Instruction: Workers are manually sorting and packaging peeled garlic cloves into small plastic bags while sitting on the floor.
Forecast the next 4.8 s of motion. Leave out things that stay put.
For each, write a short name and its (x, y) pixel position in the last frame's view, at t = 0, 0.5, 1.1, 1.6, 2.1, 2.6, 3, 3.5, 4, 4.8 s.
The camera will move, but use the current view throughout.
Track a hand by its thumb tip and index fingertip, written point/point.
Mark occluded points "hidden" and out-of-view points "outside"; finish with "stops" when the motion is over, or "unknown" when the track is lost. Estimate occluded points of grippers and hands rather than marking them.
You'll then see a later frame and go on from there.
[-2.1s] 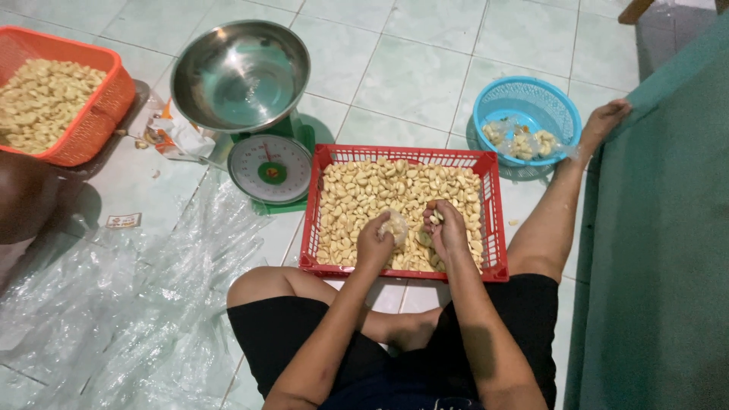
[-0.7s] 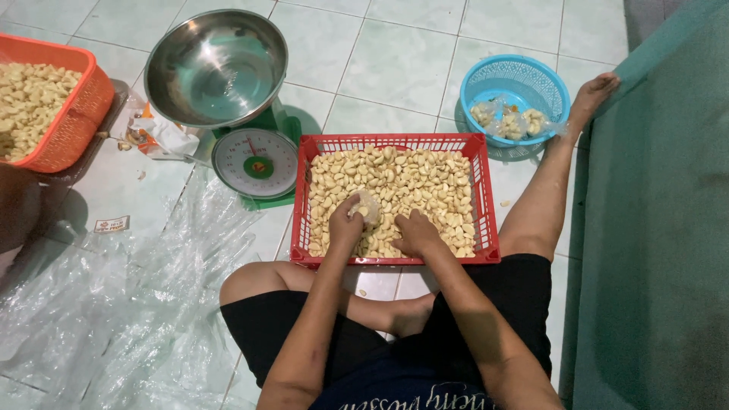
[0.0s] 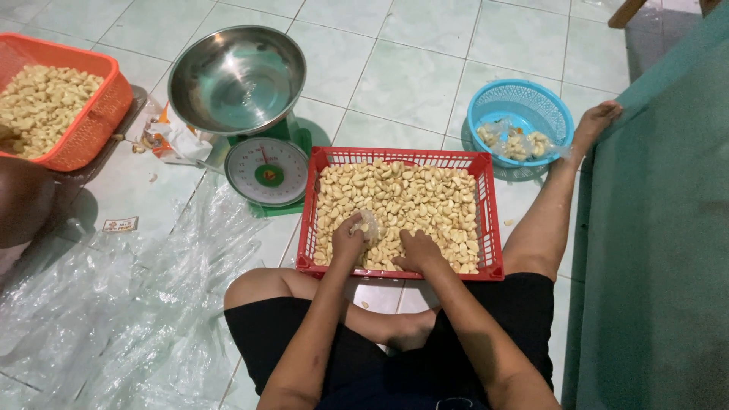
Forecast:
small clear plastic bag of garlic: (366, 227) (367, 228) (368, 230) (374, 216) (384, 221) (395, 230) (394, 227) (392, 223) (397, 225) (369, 227)
handful of peeled garlic cloves: hidden hidden hidden hidden (419, 231) (410, 214) (397, 219) hidden hidden hidden
left hand: (360, 234)/(363, 215) (362, 235)/(366, 216) (361, 234)/(363, 216) (365, 226)/(369, 201) (376, 231)/(379, 209) (388, 234)/(393, 211) (392, 234)/(396, 212) (383, 231)/(390, 209) (385, 232)/(394, 213) (358, 235)/(363, 211)
right hand: (390, 261)/(403, 239) (391, 261)/(403, 241) (393, 264)/(405, 247) (400, 262)/(406, 247) (421, 214)/(405, 217) (411, 191)/(400, 196) (413, 191)/(400, 199) (407, 199)/(403, 192) (409, 226)/(403, 208) (403, 285)/(395, 278)

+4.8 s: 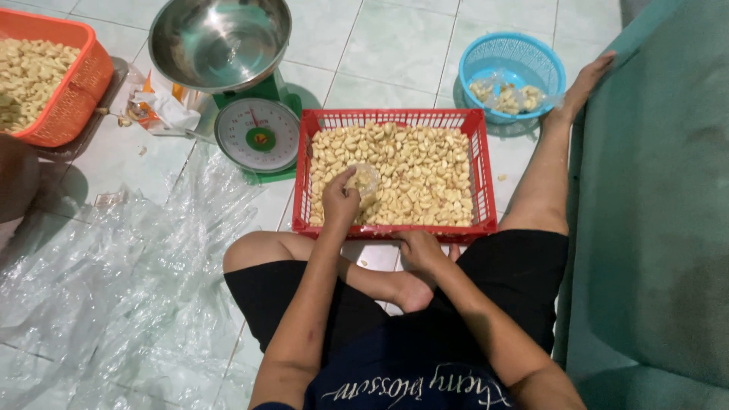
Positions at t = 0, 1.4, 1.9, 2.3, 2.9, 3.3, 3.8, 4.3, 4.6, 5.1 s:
small clear plastic bag of garlic: (363, 184) (351, 192) (351, 191) (354, 194) (351, 198) (368, 194) (388, 188) (388, 184) stops
single peeled garlic clove: (364, 263) hidden hidden (410, 210) hidden hidden hidden hidden hidden hidden
left hand: (352, 193)/(357, 169) (338, 200)/(342, 174) (340, 202)/(343, 175) (342, 204)/(347, 180) (340, 207)/(343, 183) (356, 201)/(359, 178) (373, 184)/(387, 167) stops
right hand: (399, 242)/(391, 236) (379, 266)/(378, 263) (378, 267)/(370, 262) (410, 217)/(404, 201) (564, 100)/(576, 87) (488, 162)/(483, 163) (393, 172)/(393, 163) (382, 222)/(398, 202) (392, 222)/(400, 200) (403, 226)/(405, 213)

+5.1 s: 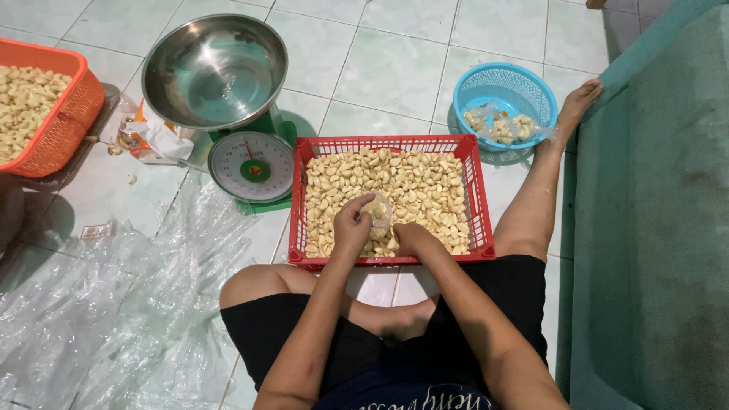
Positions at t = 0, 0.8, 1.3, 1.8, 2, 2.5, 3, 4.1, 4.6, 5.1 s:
small clear plastic bag of garlic: (379, 213) (384, 213) (384, 214) (395, 216) (395, 219) (387, 213) (389, 212) (383, 214) (388, 212) (408, 178)
left hand: (365, 219)/(375, 197) (371, 217)/(381, 194) (371, 202)/(381, 191) (391, 199)/(383, 197) (392, 194)/(384, 190) (371, 193)/(368, 189) (373, 194)/(374, 189) (370, 196)/(366, 175) (393, 214)/(399, 216) (388, 205)/(395, 212)
right hand: (396, 254)/(397, 241) (396, 199)/(386, 185) (394, 200)/(395, 187) (406, 187)/(408, 180) (401, 191)/(404, 181) (399, 193)/(398, 183) (410, 191)/(407, 187) (385, 197)/(386, 198) (384, 193)/(384, 192) (418, 197)/(414, 177)

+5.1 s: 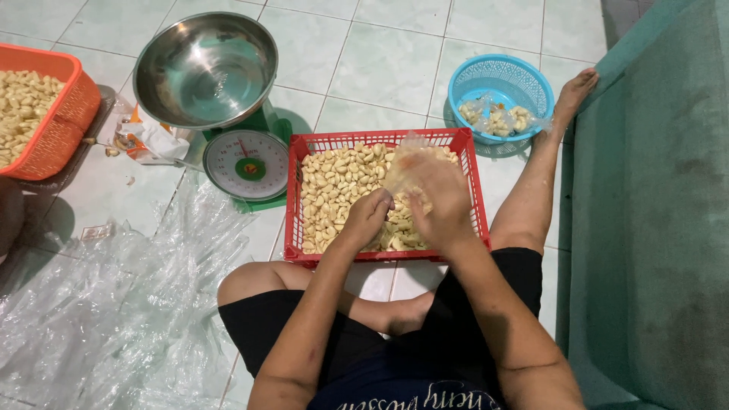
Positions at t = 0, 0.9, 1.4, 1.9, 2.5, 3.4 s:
small clear plastic bag of garlic: (404, 173) (389, 209) (389, 246) (376, 217) (377, 209) (373, 220)
left hand: (386, 200)/(393, 207) (397, 174)/(398, 171) (396, 206)/(395, 202) (374, 191)/(377, 187) (374, 196)/(376, 191) (371, 197)/(374, 196)
right hand: (413, 191)/(409, 171) (401, 213)/(398, 205) (395, 202)/(395, 190) (381, 204)/(382, 197) (384, 196)/(381, 171) (380, 200)/(380, 173)

